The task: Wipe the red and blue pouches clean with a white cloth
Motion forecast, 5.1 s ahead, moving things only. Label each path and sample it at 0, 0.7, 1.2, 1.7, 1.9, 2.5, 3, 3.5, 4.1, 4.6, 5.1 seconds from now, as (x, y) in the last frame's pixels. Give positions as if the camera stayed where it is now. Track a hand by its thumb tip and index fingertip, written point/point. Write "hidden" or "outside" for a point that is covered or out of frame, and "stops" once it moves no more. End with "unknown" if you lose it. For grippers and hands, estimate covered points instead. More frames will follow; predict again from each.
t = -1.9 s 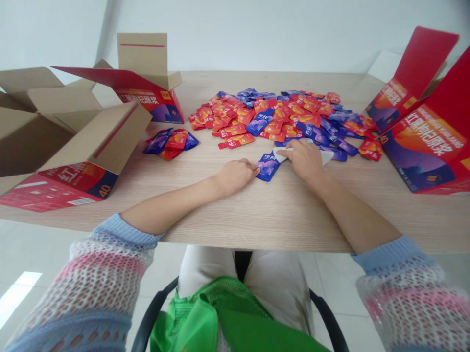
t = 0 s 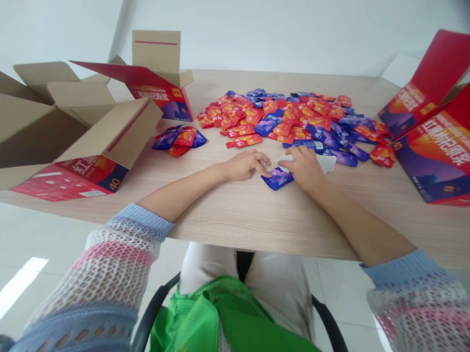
white cloth: (303, 163) (286, 167) (293, 159) (290, 154) (286, 164) (301, 153) (284, 165) (295, 157) (282, 161) (299, 148) (275, 169)
blue pouch: (278, 178) hidden hidden (267, 166) (266, 166) (268, 165) (267, 166) (267, 165) (266, 165) hidden hidden
right hand: (286, 164)/(280, 166) (275, 173)/(264, 171) (283, 161)/(271, 157) (296, 155)/(280, 150) (281, 167)/(269, 165) (296, 154)/(283, 148) (277, 168)/(265, 167) (294, 156)/(280, 152) (278, 166)/(265, 164) (308, 149)/(290, 144) (272, 176)/(258, 177)

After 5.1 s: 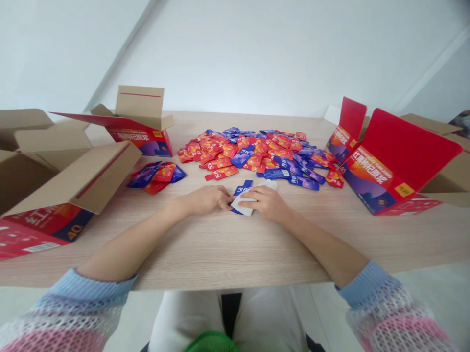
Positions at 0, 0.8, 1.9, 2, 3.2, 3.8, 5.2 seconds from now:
white cloth: (251, 198) (256, 198) (265, 183) (261, 188) (248, 198) (271, 185) (266, 185)
right hand: (249, 205)/(237, 207) (254, 206)/(244, 207) (272, 184)/(258, 182) (266, 188)/(252, 187) (260, 196)/(243, 200) (272, 185)/(260, 186) (268, 181)/(266, 173)

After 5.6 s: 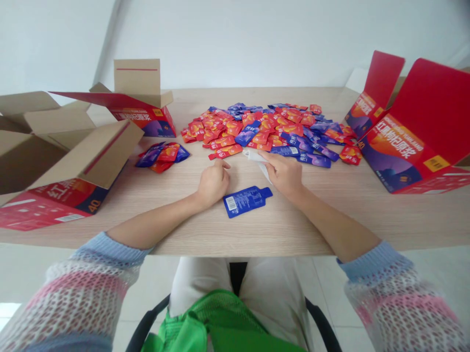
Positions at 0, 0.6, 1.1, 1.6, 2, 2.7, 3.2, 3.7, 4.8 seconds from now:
white cloth: (261, 162) (258, 162) (248, 181) (260, 167) (255, 181) (274, 163) (256, 179) (275, 160) (277, 167)
blue pouch: (247, 200) (245, 176) (237, 177) (241, 184) (249, 190) (252, 181) (251, 185) (252, 180) hidden
left hand: (224, 174)/(229, 167) (241, 184)/(246, 158) (231, 189)/(245, 155) (238, 202)/(242, 157) (249, 201)/(243, 153) (250, 199)/(243, 152) (249, 198)/(253, 170) (250, 196)/(252, 168) unknown
right hand: (267, 162)/(259, 152) (269, 164)/(258, 154) (246, 187)/(235, 184) (262, 171)/(251, 168) (250, 188)/(240, 187) (271, 165)/(261, 165) (249, 185)/(241, 187) (267, 164)/(260, 163) (263, 167)/(263, 175)

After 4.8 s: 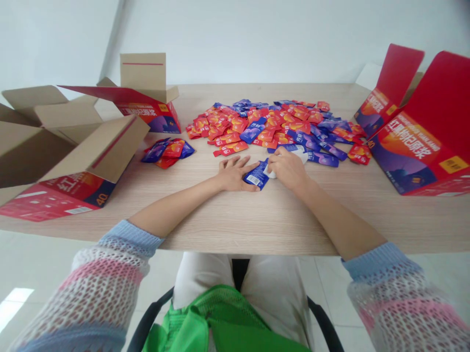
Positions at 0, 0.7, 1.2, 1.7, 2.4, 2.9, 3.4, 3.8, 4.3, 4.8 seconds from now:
white cloth: (283, 164) (261, 172) (284, 159) (274, 164) (294, 172) (267, 174) (288, 167) (287, 160) (270, 176) (296, 167)
right hand: (269, 164)/(268, 172) (256, 178)/(250, 180) (280, 159)/(273, 163) (274, 164)/(266, 160) (285, 167)/(275, 164) (264, 176)/(251, 173) (271, 165)/(262, 165) (282, 162)/(269, 159) (272, 178)/(253, 183) (294, 167)/(276, 167)

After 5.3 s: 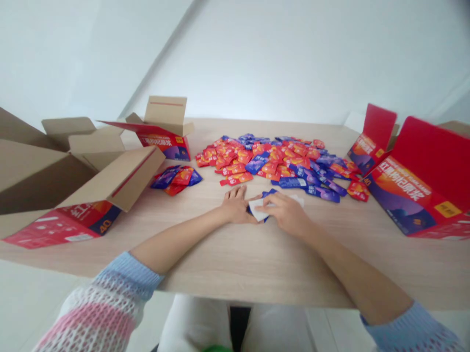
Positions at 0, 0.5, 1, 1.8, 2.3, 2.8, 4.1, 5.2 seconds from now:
white cloth: (272, 206) (296, 197) (268, 202) (292, 194) (268, 204) (296, 193) (306, 202) (278, 193)
blue pouch: (261, 206) (262, 206) (262, 205) (260, 204) (256, 206) (252, 208) (186, 162) (190, 166)
red pouch: (237, 179) (237, 179) (237, 179) (237, 179) (237, 179) (237, 179) (237, 179) (259, 223)
right hand: (273, 207)/(256, 206) (290, 196)/(273, 191) (269, 205)/(254, 205) (287, 196)/(274, 191) (264, 207)/(253, 204) (289, 193)/(279, 188) (290, 197)/(281, 187) (275, 195)/(273, 188)

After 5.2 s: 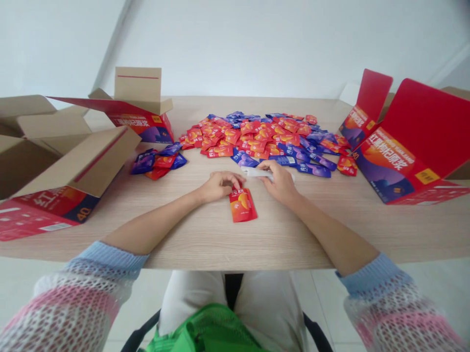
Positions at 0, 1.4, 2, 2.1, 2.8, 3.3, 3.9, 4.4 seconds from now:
white cloth: (263, 174) (255, 185) (258, 195) (259, 195) (265, 183) (252, 183) (259, 185) (251, 180)
red pouch: (242, 204) (236, 200) (236, 189) (236, 189) (234, 194) stops
left hand: (234, 188)/(239, 189) (229, 215)/(242, 183) (234, 209)/(244, 175) (233, 209)/(244, 174) (230, 209)/(243, 175) (235, 206)/(242, 175) (229, 211)/(244, 175) (228, 213)/(243, 175)
right hand: (260, 176)/(258, 168) (259, 192)/(242, 189) (258, 198)/(239, 203) (258, 200)/(237, 206) (263, 186)/(246, 185) (256, 186)/(239, 181) (257, 188)/(240, 185) (258, 182)/(246, 179)

